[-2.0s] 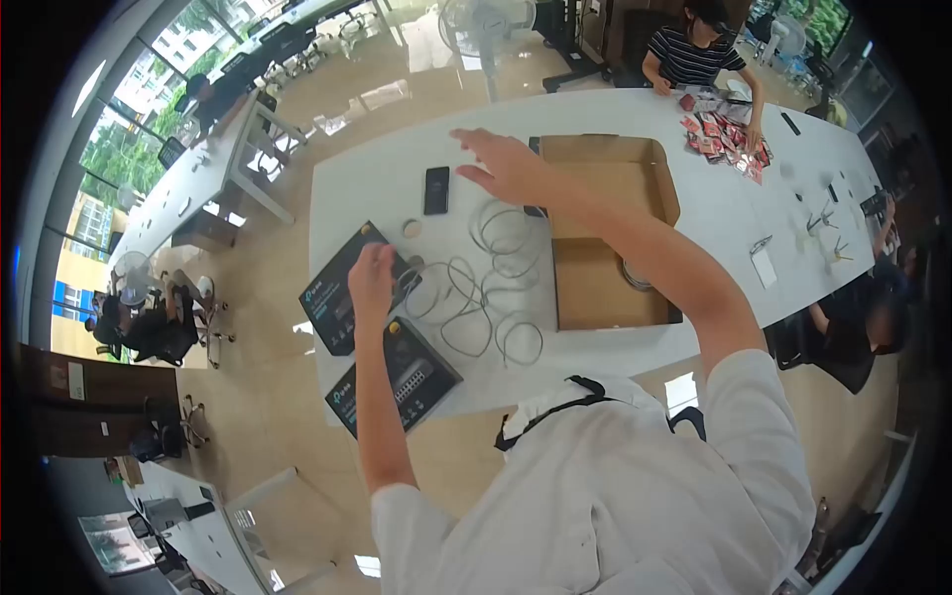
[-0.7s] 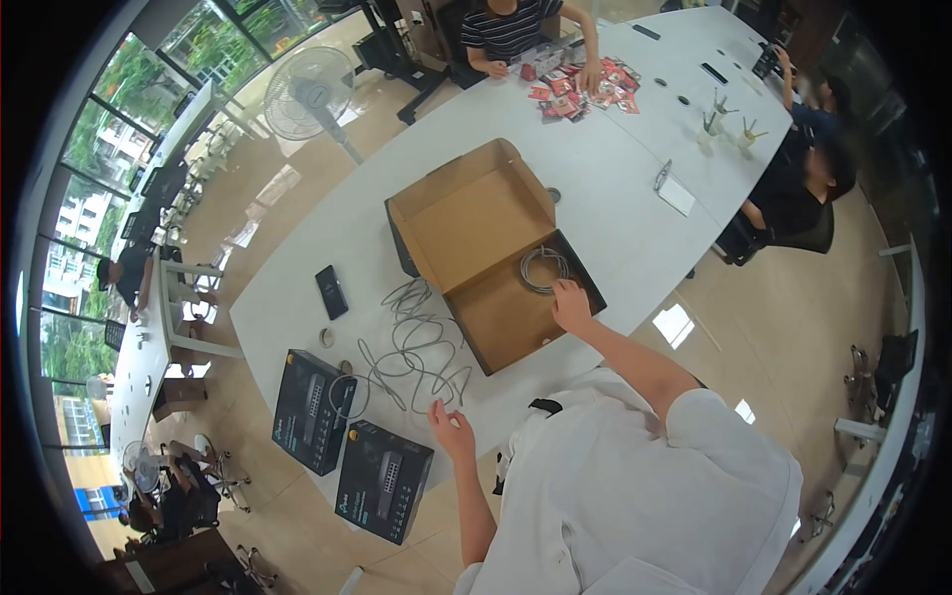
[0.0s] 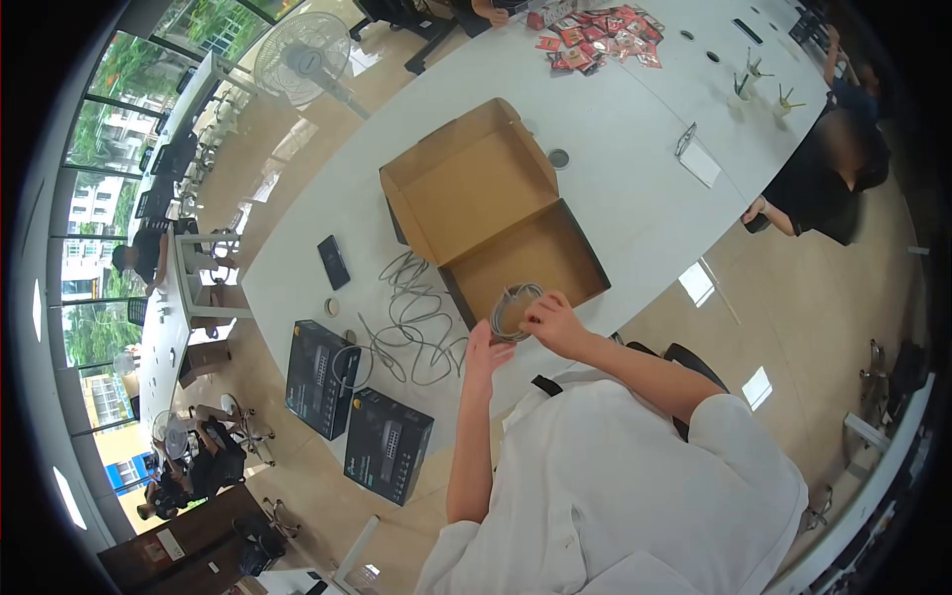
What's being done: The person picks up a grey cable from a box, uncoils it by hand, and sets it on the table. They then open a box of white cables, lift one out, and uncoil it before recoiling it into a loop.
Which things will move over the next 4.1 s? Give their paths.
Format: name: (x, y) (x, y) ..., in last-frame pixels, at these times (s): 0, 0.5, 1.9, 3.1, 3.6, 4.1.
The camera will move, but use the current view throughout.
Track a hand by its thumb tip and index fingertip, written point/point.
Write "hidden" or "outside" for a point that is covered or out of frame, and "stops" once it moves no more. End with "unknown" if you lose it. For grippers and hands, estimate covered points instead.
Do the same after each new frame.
grey cable: (518, 312) (479, 342) (426, 392) (386, 467) (411, 466) (389, 452)
left hand: (486, 326)/(491, 323) (467, 331)/(468, 317) (431, 354)/(435, 354) (387, 432)/(385, 422) (411, 420)/(416, 409) (390, 407)/(390, 395)
right hand: (536, 329)/(527, 328) (520, 338)/(513, 313) (480, 347)/(480, 357) (414, 394)/(405, 386) (449, 433)/(423, 403) (438, 418)/(428, 409)

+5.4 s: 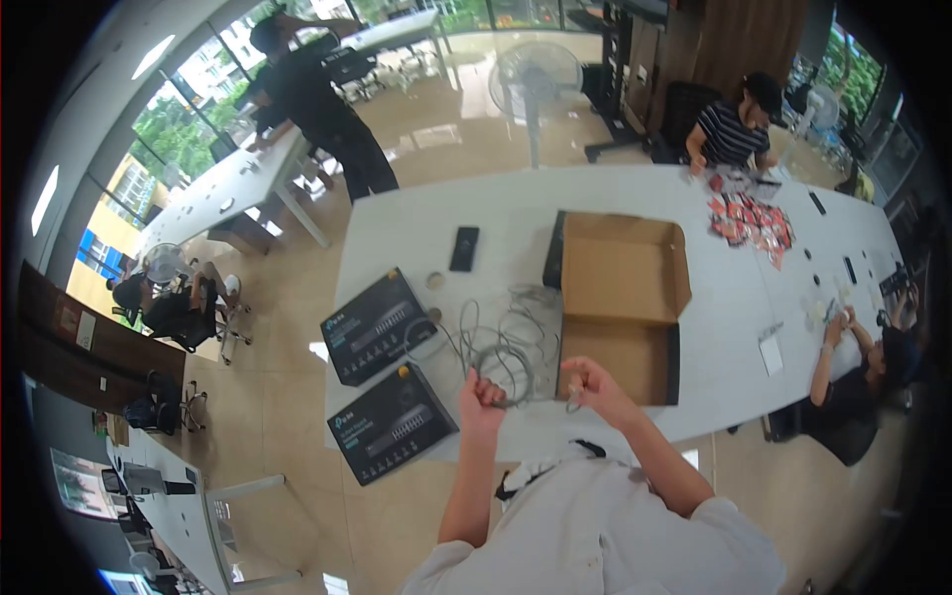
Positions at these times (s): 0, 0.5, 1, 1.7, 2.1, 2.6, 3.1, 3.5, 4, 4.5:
grey cable: (503, 375) (527, 368) (555, 374) (595, 390) (540, 349) (500, 350) (513, 362) (535, 375) (562, 351) (551, 364)
left hand: (471, 367)/(477, 383) (488, 366)/(506, 351) (530, 371)/(529, 343) (566, 371)/(579, 355) (492, 353)/(492, 334) (435, 346)/(446, 329) (454, 354)/(477, 340) (481, 369)/(483, 395) (481, 344)/(495, 365) (424, 351)/(440, 330)
right hand: (570, 396)/(566, 370) (599, 378)/(594, 381) (574, 434)/(574, 425) (672, 373)/(665, 379) (812, 374)/(804, 367) (812, 368)/(805, 366) (588, 395)/(578, 394) (571, 386)/(580, 381) (721, 358)/(714, 363) (831, 371)/(827, 374)

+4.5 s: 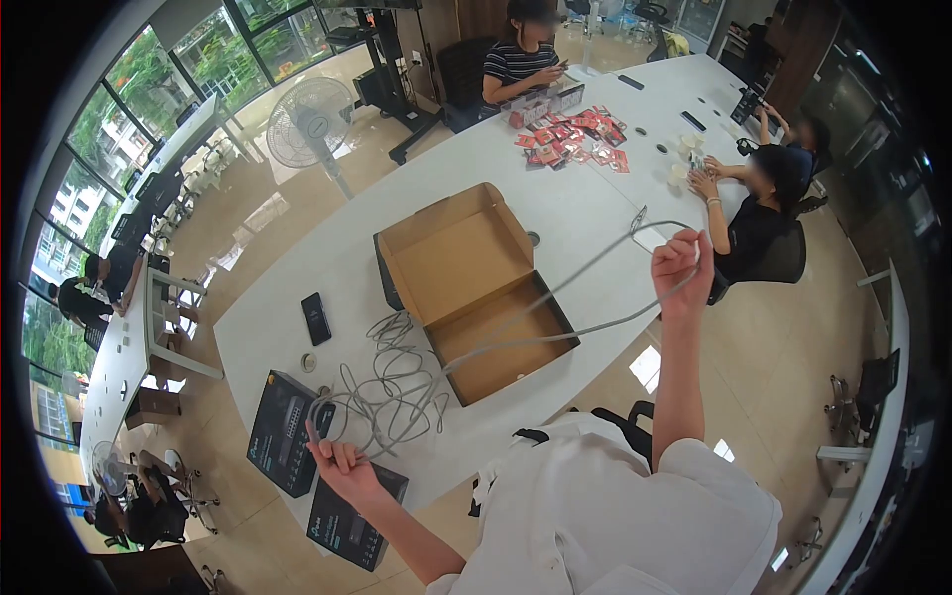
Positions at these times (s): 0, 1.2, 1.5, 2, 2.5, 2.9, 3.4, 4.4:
grey cable: (387, 412) (414, 391) (421, 398) (425, 399) (485, 370) (498, 368) (492, 355) (421, 389)
left hand: (305, 448)/(308, 421) (348, 423)/(358, 401) (369, 417)/(378, 409) (403, 396)/(411, 407) (463, 357)/(481, 367) (506, 343)/(516, 360) (477, 329)/(491, 342) (428, 373)/(411, 360)
right hand: (705, 236)/(701, 243) (540, 333)/(532, 310) (477, 397)/(460, 379) (490, 409)/(484, 406) (556, 387)/(557, 377) (558, 373)/(561, 365) (578, 309)/(581, 305) (623, 281)/(617, 288)

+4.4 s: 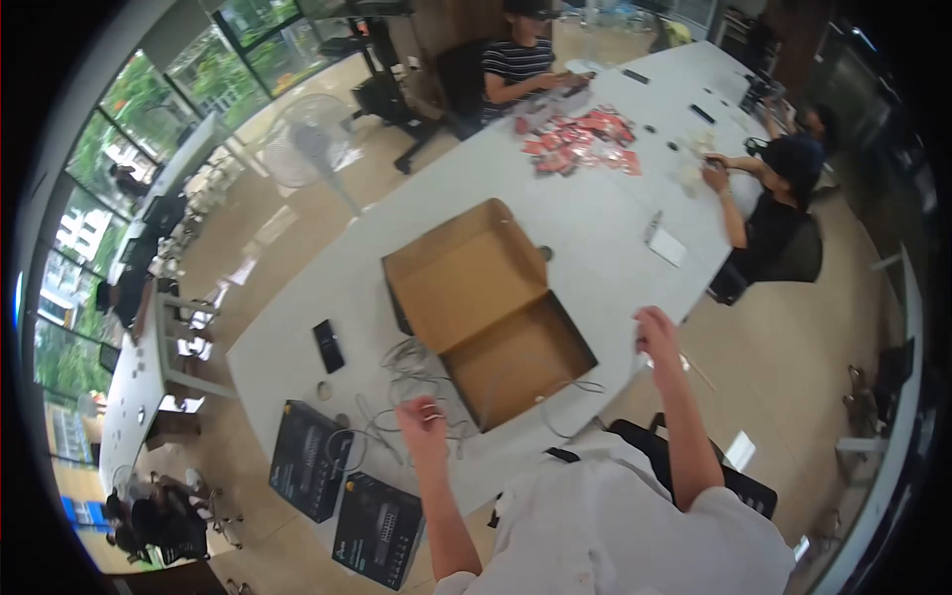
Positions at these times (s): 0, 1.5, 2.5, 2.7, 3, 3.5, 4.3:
grey cable: (439, 416) (421, 425) stops
open cardboard box: (489, 317) (489, 317) (504, 315) (539, 305) (586, 285) stops
left hand: (444, 413)/(426, 402) (327, 482)/(310, 485) (508, 412)/(498, 405) (536, 397)/(529, 388) (578, 364)/(576, 356) (603, 380)/(599, 377) (521, 390)/(519, 383)
right hand: (642, 313)/(637, 319) (510, 411)/(503, 393) (608, 383)/(605, 376) (635, 370)/(634, 368) (658, 356)/(661, 354) (656, 356)/(656, 346) (609, 341)/(608, 327)

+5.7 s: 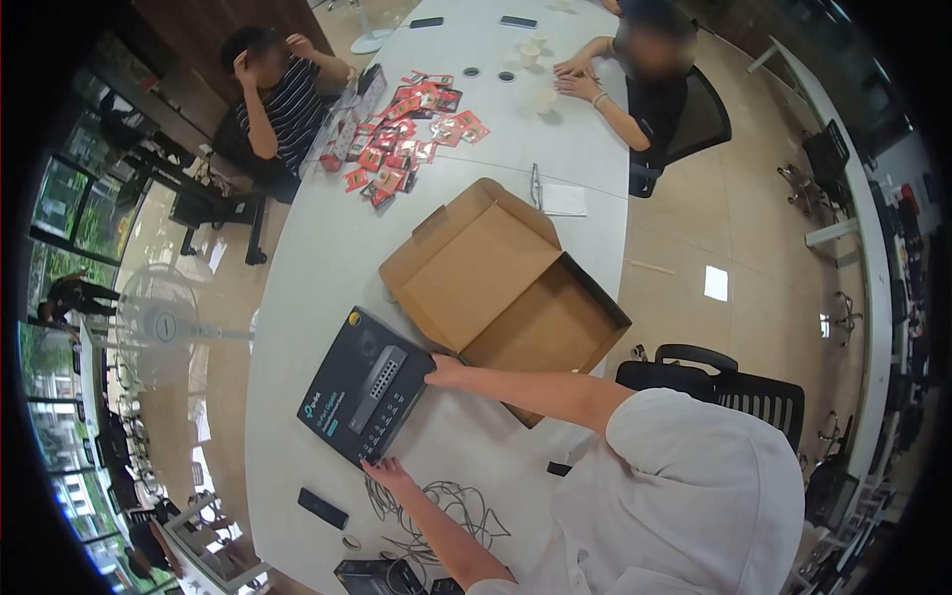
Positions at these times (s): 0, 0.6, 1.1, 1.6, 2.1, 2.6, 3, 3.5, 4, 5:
black TP-Link box: (366, 388) (371, 388) (370, 389) (366, 389) (366, 388) (370, 392) (375, 400) (362, 404) (333, 395) (333, 370)
left hand: (360, 463)/(368, 462) (367, 455)/(372, 455) (371, 454)/(374, 457) (371, 457)/(376, 457) (371, 456)/(377, 464) (390, 462)/(385, 472) (394, 489)/(385, 490) (358, 511)/(343, 504) (282, 466)/(259, 474) (397, 366)/(367, 358)
right hand: (425, 380)/(427, 364) (429, 387)/(430, 376) (432, 385)/(433, 373) (433, 380)/(432, 374) (439, 386)/(439, 373) (449, 388)/(453, 366) (459, 399)/(462, 379) (434, 394)/(427, 373) (411, 410)/(391, 382) (462, 432)/(446, 422)

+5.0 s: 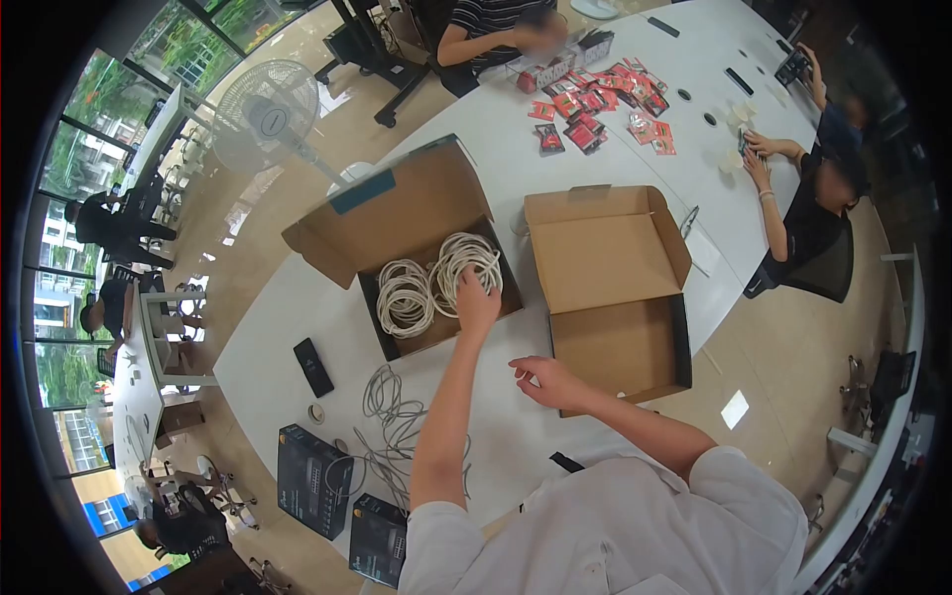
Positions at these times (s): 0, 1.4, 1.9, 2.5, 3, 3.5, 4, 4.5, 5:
white cable: (467, 271) (424, 460) (531, 505) (559, 524) (545, 512) (553, 491) (542, 476) (556, 490) (548, 488)
left hand: (493, 289)/(470, 264) (384, 452)/(413, 456) (473, 453)/(505, 448) (517, 483)/(546, 465) (501, 463)/(520, 449) (527, 453)/(545, 441) (497, 476)/(512, 451) (501, 483)/(523, 450) (537, 497)/(529, 456)
right hand: (522, 383)/(513, 366) (542, 421)/(531, 411) (580, 459)/(566, 441) (586, 476)/(581, 471) (598, 461)/(590, 462) (600, 455)/(591, 455) (607, 427)/(605, 429) (586, 481)/(581, 489) (565, 504)/(563, 494)

